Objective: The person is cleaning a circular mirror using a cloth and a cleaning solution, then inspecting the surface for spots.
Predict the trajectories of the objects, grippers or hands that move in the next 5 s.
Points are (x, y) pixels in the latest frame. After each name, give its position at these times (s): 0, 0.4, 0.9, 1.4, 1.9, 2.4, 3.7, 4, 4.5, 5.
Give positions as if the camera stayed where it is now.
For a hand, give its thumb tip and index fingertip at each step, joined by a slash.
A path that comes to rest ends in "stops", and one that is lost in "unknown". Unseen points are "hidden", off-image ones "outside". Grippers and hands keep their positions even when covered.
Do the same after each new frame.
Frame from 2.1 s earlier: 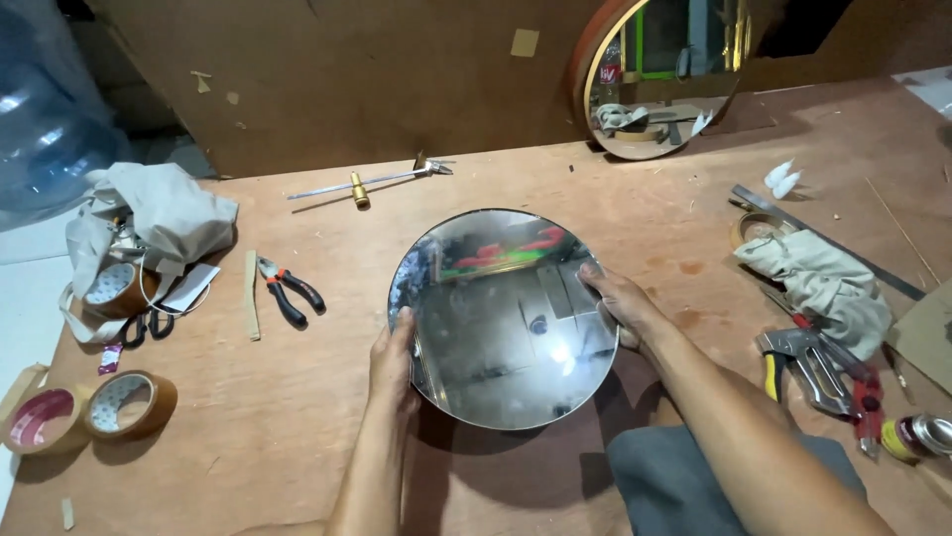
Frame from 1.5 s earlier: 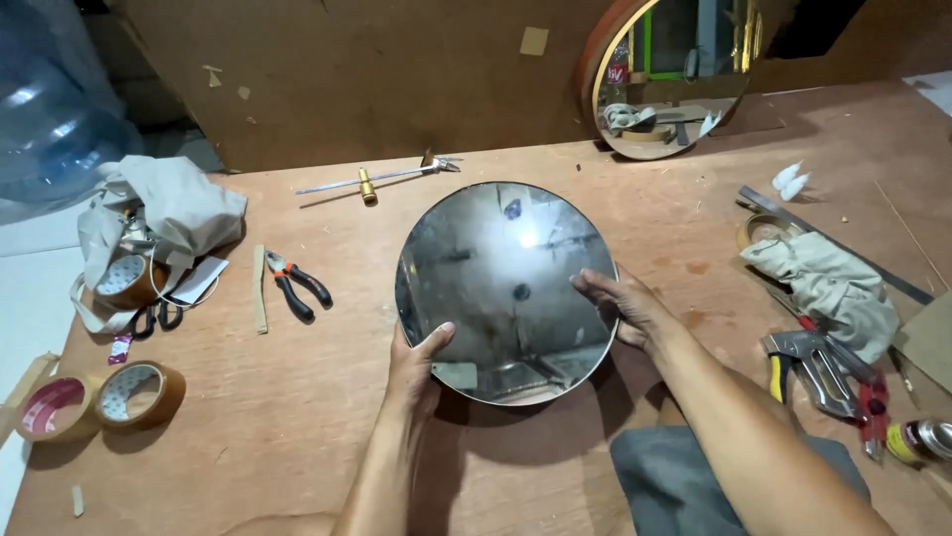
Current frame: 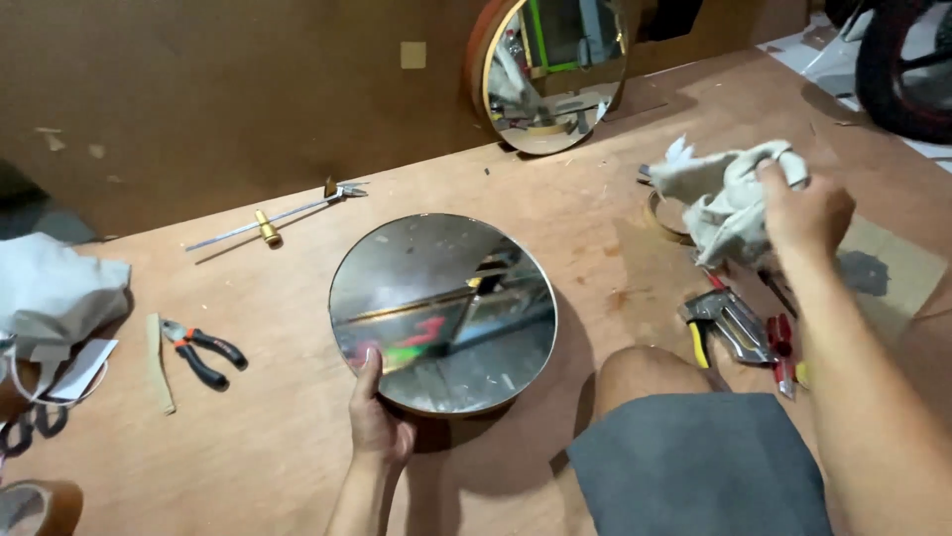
round mirror with thin tan rim: (442, 314) (430, 326) (427, 333) (420, 331) (416, 334) (430, 329) (410, 333) (403, 322) (407, 324) (411, 327)
off-white cleaning cloth: (729, 201) (507, 322) (487, 317) (604, 226) (518, 304) (409, 319) (422, 353) (461, 335) (415, 349) (401, 329)
left hand: (371, 353)/(401, 334) (384, 347)/(386, 339) (360, 335)/(388, 322) (340, 344)/(369, 324) (325, 342)/(332, 322) (300, 365)/(340, 327) (251, 340)/(295, 306) (281, 332)/(324, 301) (277, 351)/(316, 319) (281, 353)/(319, 321)
right hand: (770, 166)/(780, 192) (520, 220)/(519, 242) (420, 340)/(408, 313) (659, 162)/(643, 172) (477, 281)/(476, 270) (342, 346)/(319, 324) (364, 391)/(341, 365) (402, 351)/(397, 332) (357, 379)/(332, 359) (330, 344)/(314, 319)

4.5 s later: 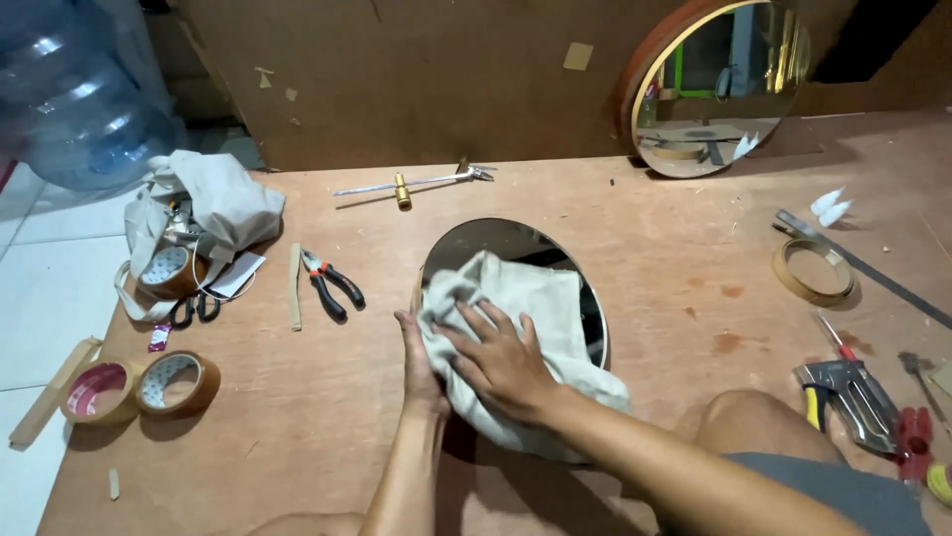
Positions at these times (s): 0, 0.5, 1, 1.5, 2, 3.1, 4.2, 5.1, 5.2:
round mirror with thin tan rim: (512, 319) (515, 323) (498, 313) (496, 317) (504, 312) (499, 330) (526, 292) (532, 295) (536, 302)
off-white cleaning cloth: (518, 345) (509, 324) (607, 378) (581, 385) (531, 376) (534, 307) (745, 313) stops
left hand: (395, 313)/(429, 292) (399, 315)/(431, 295) (445, 305)/(413, 275) (422, 298)/(405, 273) (423, 297)/(404, 274) (437, 312)/(408, 290) (440, 308)/(440, 298) (447, 307)/(449, 301) (446, 306)/(449, 299)
right hand: (458, 358)/(438, 333) (441, 318)/(429, 292) (565, 330)/(576, 310) (522, 383)/(527, 359) (491, 407)/(473, 387) (477, 279)/(472, 254) (621, 259)/(611, 259) (640, 275)/(632, 281) (639, 277)/(633, 282)

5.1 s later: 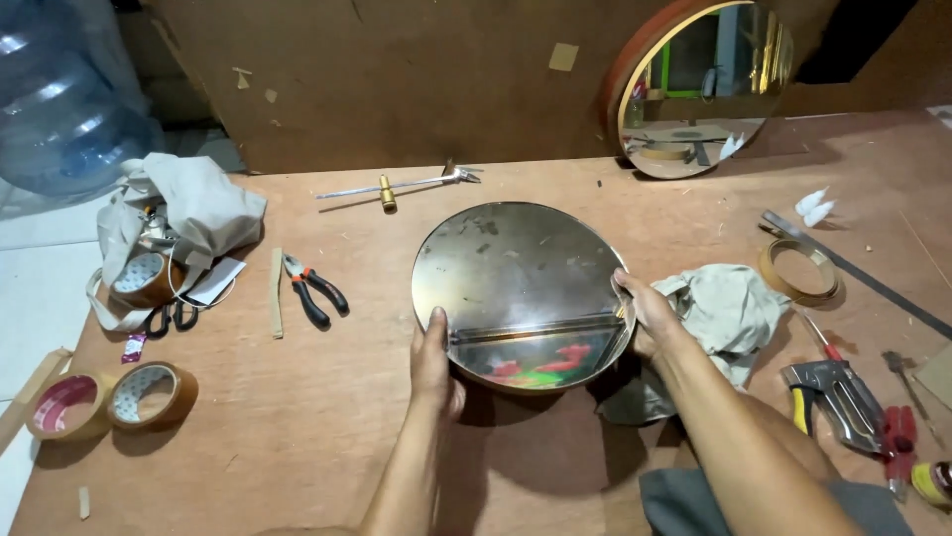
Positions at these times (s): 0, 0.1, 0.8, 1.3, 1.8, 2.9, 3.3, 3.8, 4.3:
round mirror with thin tan rim: (524, 298) (528, 304) (541, 340) (551, 382) (526, 328) (517, 316) (522, 312) stops
left hand: (438, 311)/(441, 304) (436, 309)/(440, 302) (433, 312)/(444, 313) (442, 317)/(450, 324) (411, 307)/(427, 317) (401, 301)/(411, 300) (409, 298)/(422, 291) (409, 298)/(420, 285) (405, 310)/(410, 294)
right hand: (631, 277)/(624, 283) (630, 279)/(625, 284) (628, 270)/(622, 275) (623, 273)/(611, 279) (628, 259)/(608, 274) (617, 261)/(607, 258) (628, 260)/(619, 236) (619, 260)/(614, 231) (604, 266)/(598, 234)

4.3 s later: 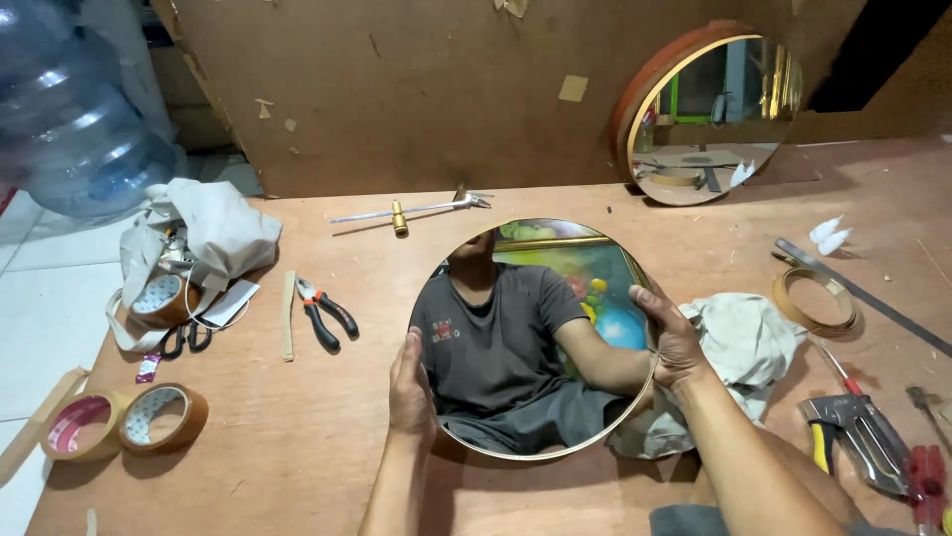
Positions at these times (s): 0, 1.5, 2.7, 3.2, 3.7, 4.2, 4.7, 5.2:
round mirror with thin tan rim: (533, 338) (530, 336) (526, 342) (525, 349) (521, 349) (511, 323) (534, 327) (527, 319)
off-white cleaning cloth: (735, 354) (735, 354) (735, 354) (735, 354) (709, 365) (539, 366) (544, 372) (532, 360)
left hand: (412, 332)/(416, 315) (407, 350)/(395, 333) (404, 354)/(394, 341) (396, 346)/(424, 350) (424, 343)/(454, 335) (416, 339)/(452, 319) (447, 340)/(478, 334) (432, 340)/(458, 332)
right hand: (611, 290)/(604, 257) (635, 295)/(613, 270) (625, 298)/(597, 270) (632, 292)/(618, 293) (658, 313)/(688, 283) (481, 370)/(471, 321) (482, 401)/(466, 357) (463, 380)/(447, 333)

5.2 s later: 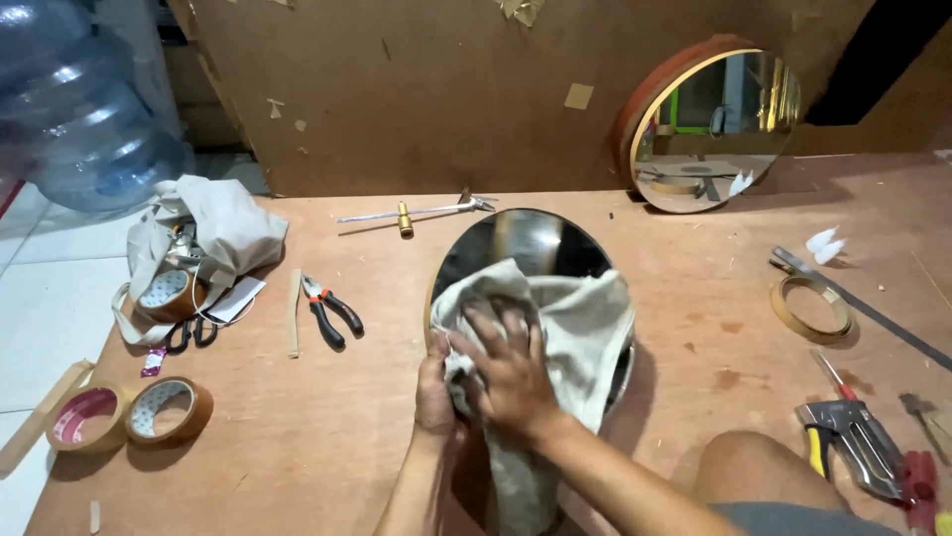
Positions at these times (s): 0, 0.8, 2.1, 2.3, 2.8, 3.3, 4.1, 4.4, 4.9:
round mirror with thin tan rim: (530, 320) (536, 316) (537, 319) (535, 313) (558, 314) (548, 336) (564, 370) (560, 361) (560, 362)
off-white cleaning cloth: (535, 357) (554, 323) (686, 310) stops
left hand: (435, 339)/(461, 332) (424, 322)/(469, 317) (453, 348)/(448, 327) (436, 339)/(440, 322) (478, 348)/(477, 344) (497, 366)/(485, 295) (513, 375)/(502, 309) (502, 362)/(502, 297) (500, 351)/(526, 327)
right hand: (465, 378)/(451, 331) (485, 335)/(466, 302) (681, 300)/(649, 287) (674, 297)/(638, 285) (673, 301)/(625, 296) (636, 314)/(609, 321) (626, 314)/(610, 320) (649, 304)/(634, 313) (650, 308)/(631, 328)

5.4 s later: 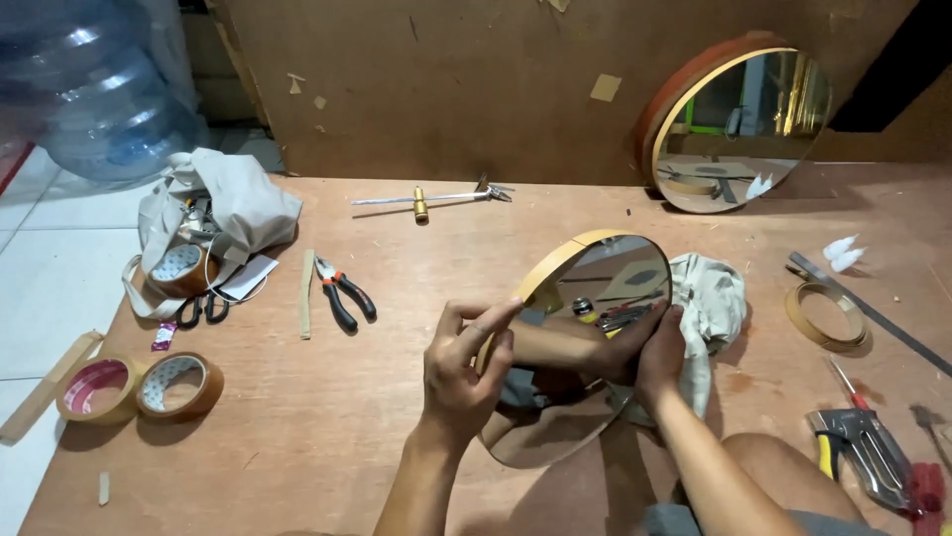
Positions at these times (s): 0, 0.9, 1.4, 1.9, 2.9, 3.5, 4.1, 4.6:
round mirror with thin tan rim: (574, 347) (539, 355) (506, 315) (510, 326) (488, 334) (437, 259) (390, 285) (390, 274)
white fabric tool bag: (217, 213) (217, 213) (217, 213) (217, 213) (217, 213) (217, 213) (200, 193) (197, 223)
brown tape roll with white patterned core: (184, 268) (184, 268) (184, 268) (184, 268) (184, 268) (184, 268) (182, 229) (100, 291)
left hand: (506, 338)/(519, 301) (436, 305)/(446, 274) (409, 294)/(418, 285) (429, 293)/(417, 281) (395, 286)/(400, 301) (324, 310)/(325, 280) (309, 316)/(352, 328) (314, 368)/(311, 347)
right hand: (681, 310)/(653, 306) (641, 287)/(633, 292) (626, 303)/(624, 293) (613, 284)/(601, 291) (501, 273)/(496, 237) (207, 254)/(177, 255) (212, 208)/(218, 206) (182, 323)/(179, 303)

